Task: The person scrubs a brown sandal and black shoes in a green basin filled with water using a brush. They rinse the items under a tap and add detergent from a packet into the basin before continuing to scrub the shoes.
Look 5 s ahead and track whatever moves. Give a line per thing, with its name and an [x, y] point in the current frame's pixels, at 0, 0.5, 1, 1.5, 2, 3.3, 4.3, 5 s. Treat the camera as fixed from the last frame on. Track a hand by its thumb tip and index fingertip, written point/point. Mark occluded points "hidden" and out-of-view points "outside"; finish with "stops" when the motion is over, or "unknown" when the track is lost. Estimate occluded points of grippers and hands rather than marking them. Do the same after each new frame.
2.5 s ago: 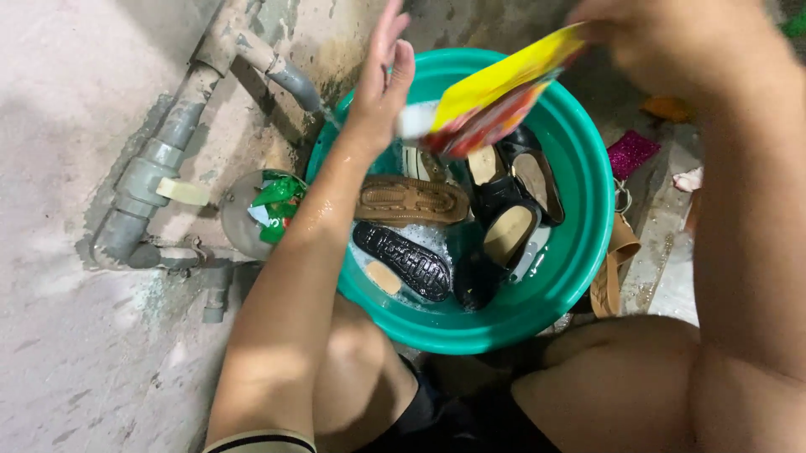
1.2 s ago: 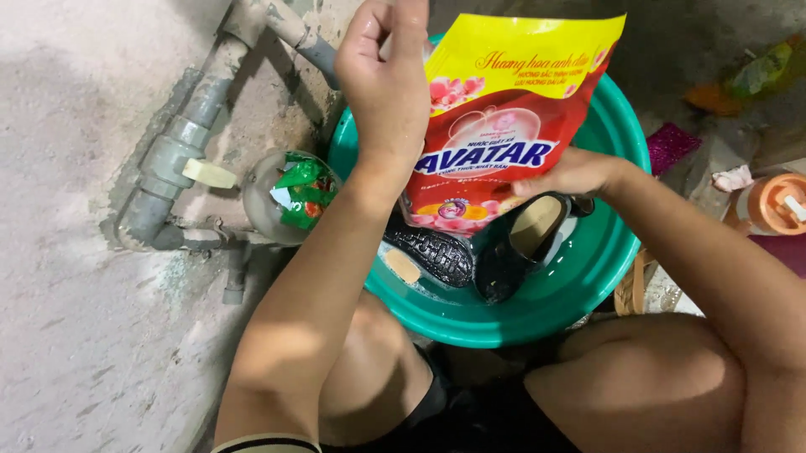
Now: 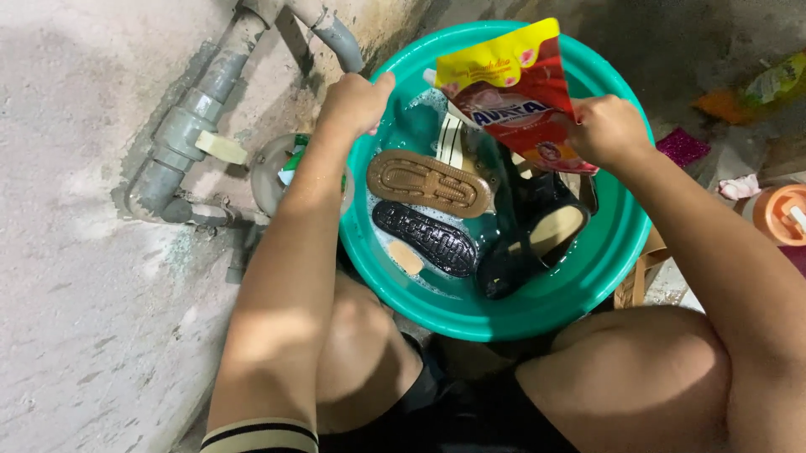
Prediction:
red and yellow Avatar detergent pouch: [514, 103] [503, 112] [498, 124] [501, 131] [504, 135] [499, 122] [505, 115] [507, 115]
left hand: [387, 75]/[377, 121] [381, 92]/[357, 130] [383, 94]/[356, 132] [385, 96]/[358, 132] [385, 96]/[360, 131] [392, 103]/[359, 116] [398, 120]/[371, 131] [401, 121]/[373, 130]
right hand: [562, 121]/[559, 110] [562, 126]/[551, 112] [547, 123]/[539, 116] [541, 127]/[537, 114] [541, 130]/[529, 109] [544, 104]/[529, 104] [543, 107]/[536, 83] [534, 108]/[541, 87]

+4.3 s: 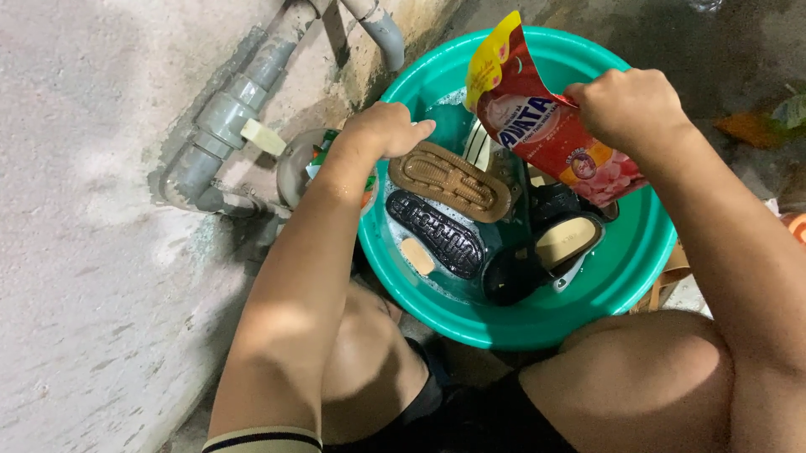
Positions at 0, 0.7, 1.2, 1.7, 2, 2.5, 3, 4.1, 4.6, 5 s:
red and yellow Avatar detergent pouch: [539, 123] [542, 123] [536, 123] [542, 127] [522, 118] [526, 130] [537, 133] [526, 150] [530, 146] [537, 139]
left hand: [435, 121]/[402, 130] [437, 122]/[404, 129] [436, 124]/[404, 126] [437, 128]/[404, 132] [436, 130]/[404, 120] [437, 131]/[403, 141] [436, 130]/[398, 153] [433, 132]/[399, 163] [439, 131]/[409, 154] [432, 120]/[411, 135]
right hand: [580, 117]/[574, 93] [572, 118]/[581, 98] [557, 126]/[584, 93] [554, 136]/[591, 122] [542, 136]/[581, 118] [548, 157]/[576, 122] [557, 155]/[574, 125] [556, 158]/[555, 150] [565, 160]/[563, 150] [573, 163]/[573, 156]

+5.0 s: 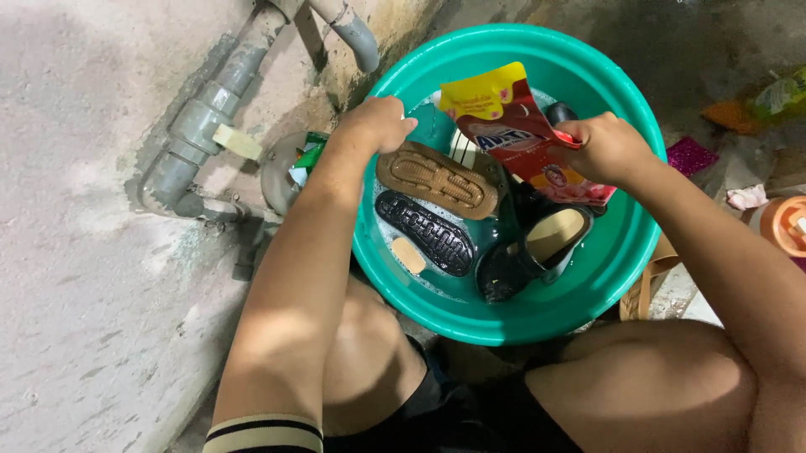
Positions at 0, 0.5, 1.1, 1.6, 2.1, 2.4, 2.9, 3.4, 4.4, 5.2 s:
red and yellow Avatar detergent pouch: [516, 133] [537, 116] [544, 114] [541, 118] [540, 129] [539, 122] [529, 132] [531, 133] [542, 132] [556, 123]
small white pouch cap: hidden [399, 109] [416, 63] [428, 54] [435, 74] [430, 63] [424, 74] [436, 70] [438, 72] [446, 94]
left hand: [411, 118]/[392, 134] [409, 112]/[394, 106] [411, 59]/[427, 60] [417, 45]/[437, 42] [435, 74]/[449, 58] [427, 47]/[422, 27] [427, 40]/[419, 27] [433, 66]/[432, 27] [436, 63]/[439, 47] [447, 87]/[455, 89]
right hand: [553, 156]/[553, 149] [566, 144]/[571, 126] [569, 139]/[576, 116] [577, 141]/[582, 118] [579, 148]/[580, 122] [577, 146]/[577, 122] [574, 153]/[571, 127] [582, 153]/[578, 130] [578, 148]/[580, 124] [594, 136]/[599, 118]

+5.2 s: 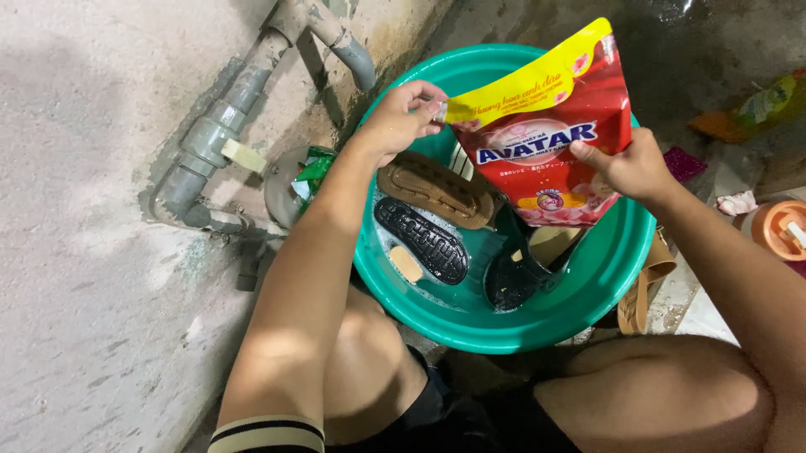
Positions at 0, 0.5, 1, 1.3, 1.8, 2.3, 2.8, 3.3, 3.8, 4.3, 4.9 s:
red and yellow Avatar detergent pouch: [542, 136] [537, 140] [544, 140] [546, 148] [548, 153] [549, 152] [512, 185] [498, 203] [498, 205] [541, 160] [712, 85]
small white pouch cap: [437, 111] [425, 127] [450, 115] [456, 123] hidden hidden hidden hidden [468, 165] [533, 78] hidden
brown sandal: [436, 191] [436, 191] [436, 191] [436, 191] [436, 191] [436, 191] [436, 191] [436, 191] [436, 191] [436, 191] [454, 183]
left hand: [439, 104]/[446, 106] [431, 93]/[434, 121] [450, 89]/[446, 131] [456, 101]/[449, 122] [458, 149]/[460, 137] [506, 140]/[488, 156] [519, 159]/[508, 155] [485, 166]/[460, 179] [472, 166]/[479, 169] [450, 172]/[457, 137] [442, 179]/[442, 162]
right hand: [578, 147]/[583, 130] [577, 152]/[578, 134] [559, 143]/[566, 140] [560, 147]/[567, 151] [559, 153]/[568, 159] [560, 164]/[569, 137] [528, 177]/[536, 156] [515, 196]/[516, 184] [512, 189]/[519, 186] [584, 122]/[591, 134] [775, 49]/[770, 57]

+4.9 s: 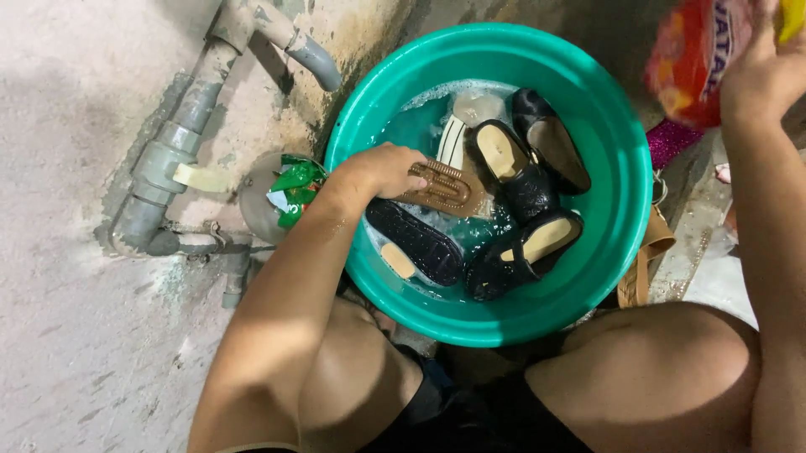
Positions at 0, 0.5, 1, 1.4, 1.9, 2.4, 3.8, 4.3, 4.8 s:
red and yellow Avatar detergent pouch: [705, 53] [670, 83] [640, 78] [652, 76] stops
brown sandal: [435, 186] [433, 175] [426, 171] [422, 177] [412, 181] [413, 182] [431, 216] stops
black strap shoe with cream insole: [513, 170] [513, 170] [513, 170] [513, 170] [500, 185] [477, 179] [289, 142] [327, 167] [353, 181]
black shoe with patterned sole: [414, 240] [414, 240] [414, 240] [414, 240] [414, 240] [414, 240] [430, 235] [419, 234] [498, 240]
left hand: [425, 179]/[425, 160] [430, 167]/[428, 154] [404, 173]/[403, 160] [406, 178]/[404, 162] [399, 186]/[400, 172] [412, 184]/[418, 168] [444, 160]/[412, 101] [412, 165]/[408, 124] [389, 152]/[422, 118]
right hand: [772, 8]/[767, 16] [704, 41]/[712, 60] [644, 72]/[676, 56] [577, 92]/[588, 60] [524, 213]/[523, 193] [500, 212]/[512, 198] [391, 261]/[386, 232] [416, 265]/[406, 254] [453, 284]/[467, 276]

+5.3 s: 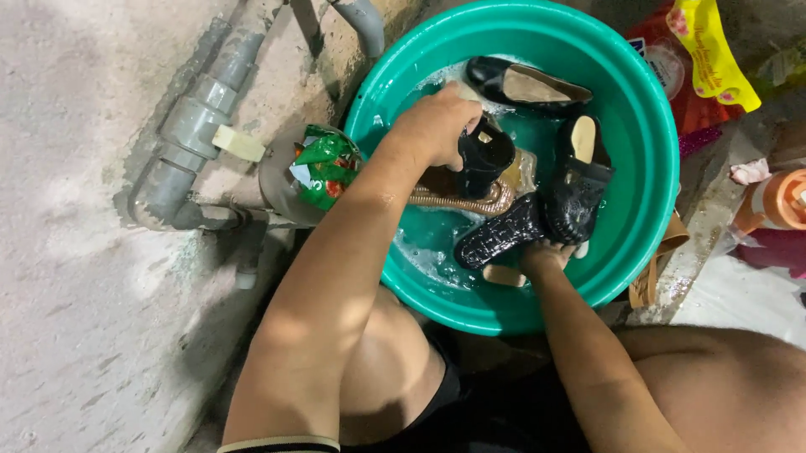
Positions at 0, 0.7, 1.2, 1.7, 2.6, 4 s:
black strap shoe with cream insole: [481, 151] [487, 158] [471, 172] [556, 81] [552, 28] [549, 23]
grey-handled white scrub brush: hidden hidden hidden [643, 139] [647, 2] [536, 106]
left hand: [454, 167]/[466, 132] [469, 144]/[501, 91] [449, 144]/[439, 135] [482, 61]/[475, 64] [496, 51]/[503, 69] [495, 116]/[473, 64]
right hand: [522, 265]/[536, 240] [522, 262]/[522, 257] [554, 246]/[568, 231] [654, 176]/[660, 147] [637, 64]/[660, 10] [554, 154]/[542, 92]

